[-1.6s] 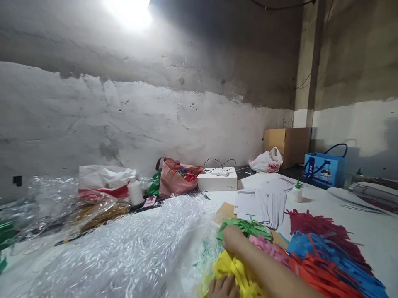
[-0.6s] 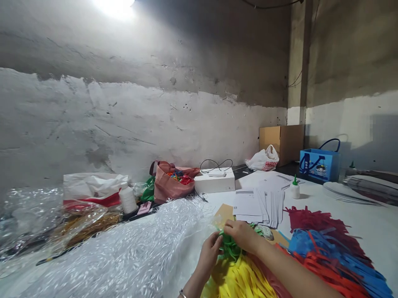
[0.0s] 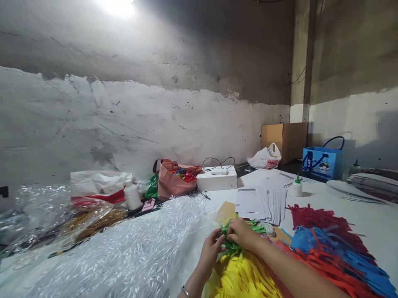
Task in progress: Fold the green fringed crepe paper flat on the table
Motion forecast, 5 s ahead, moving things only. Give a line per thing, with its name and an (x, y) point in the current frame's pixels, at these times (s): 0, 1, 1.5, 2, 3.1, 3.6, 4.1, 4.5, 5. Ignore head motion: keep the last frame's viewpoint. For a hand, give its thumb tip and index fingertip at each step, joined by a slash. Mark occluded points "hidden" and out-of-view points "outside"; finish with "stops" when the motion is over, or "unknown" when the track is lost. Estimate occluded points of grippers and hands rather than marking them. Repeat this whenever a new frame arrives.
green fringed crepe paper sheet: (231, 242) (230, 242) (234, 240) (245, 218) (284, 197) (327, 236) hidden hidden hidden
left hand: (225, 233)/(225, 229) (224, 238)/(225, 234) (224, 237)/(230, 237) (217, 218)/(217, 226) (274, 226)/(271, 223) (252, 216)/(251, 205) unknown
right hand: (224, 236)/(227, 236) (225, 234)/(226, 232) (229, 227)/(231, 223) (277, 186)/(279, 185) (336, 170)/(327, 172) (357, 219)/(338, 209) unknown

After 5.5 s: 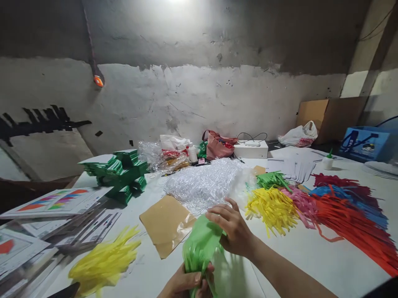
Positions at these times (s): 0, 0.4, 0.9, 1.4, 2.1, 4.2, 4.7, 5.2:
green fringed crepe paper sheet: (201, 245) (196, 242) (207, 235) (207, 226) (213, 232) (215, 275) (224, 272) (225, 274)
left hand: (200, 274)/(213, 271) (191, 273)/(194, 282) (182, 215)/(189, 213) (190, 219)/(199, 222) (206, 259)/(213, 254) unknown
right hand: (217, 230)/(205, 218) (215, 226)/(206, 222) (218, 214)/(208, 213) (219, 210)/(207, 206) (238, 200)/(227, 200) (228, 272)/(222, 262) (238, 290)/outside (240, 286)/(237, 293)

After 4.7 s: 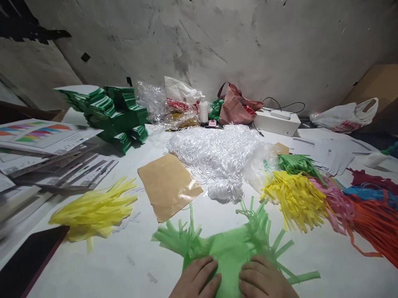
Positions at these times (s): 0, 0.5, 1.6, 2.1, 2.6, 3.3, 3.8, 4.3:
green fringed crepe paper sheet: (228, 257) (228, 258) (226, 256) (228, 256) (227, 252) (224, 247) (224, 248) (225, 250)
right hand: (245, 286)/(238, 289) (248, 283)/(242, 285) (245, 270)/(239, 277) (247, 269)/(239, 277) (245, 253)/(242, 263) (242, 255)/(233, 257) (237, 256)/(234, 265) (241, 257)/(232, 258)

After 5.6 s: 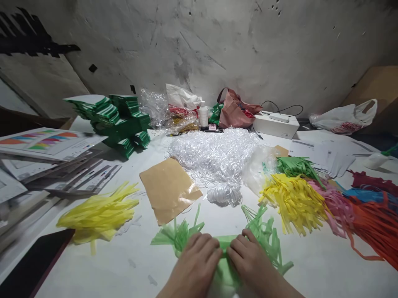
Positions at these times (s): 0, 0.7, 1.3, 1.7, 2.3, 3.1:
left hand: (210, 251)/(217, 254) (207, 247)/(212, 255) (205, 243)/(212, 246) (214, 247)/(214, 255) (210, 240)/(213, 250) (218, 240)/(216, 246)
right hand: (233, 248)/(232, 260) (245, 244)/(241, 252) (244, 242)/(239, 247) (225, 243)/(227, 255) (241, 242)/(236, 249) (225, 239)/(225, 249)

